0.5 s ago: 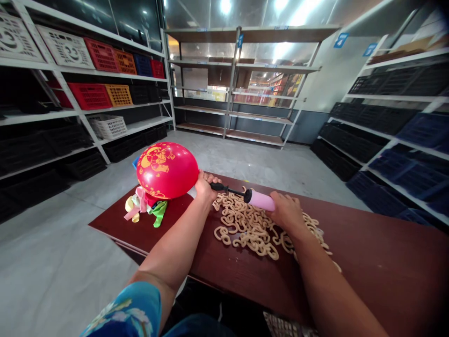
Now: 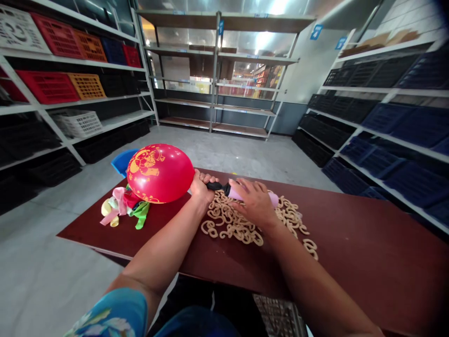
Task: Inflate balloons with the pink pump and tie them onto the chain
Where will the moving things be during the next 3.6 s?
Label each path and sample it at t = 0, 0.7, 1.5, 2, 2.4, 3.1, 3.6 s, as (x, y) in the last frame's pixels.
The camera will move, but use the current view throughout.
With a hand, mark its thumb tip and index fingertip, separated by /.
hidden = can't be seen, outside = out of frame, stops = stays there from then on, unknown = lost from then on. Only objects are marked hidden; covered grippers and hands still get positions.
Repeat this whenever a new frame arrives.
red balloon with gold print: (161, 173) (188, 145) (249, 157) (310, 169) (249, 161) (191, 153) (206, 154)
pink hand pump with black nozzle: (240, 193) (271, 200) (290, 223) stops
left hand: (199, 169)/(201, 182) (214, 175)/(209, 183) unknown
right hand: (234, 202)/(232, 182) (259, 194)/(264, 185) unknown

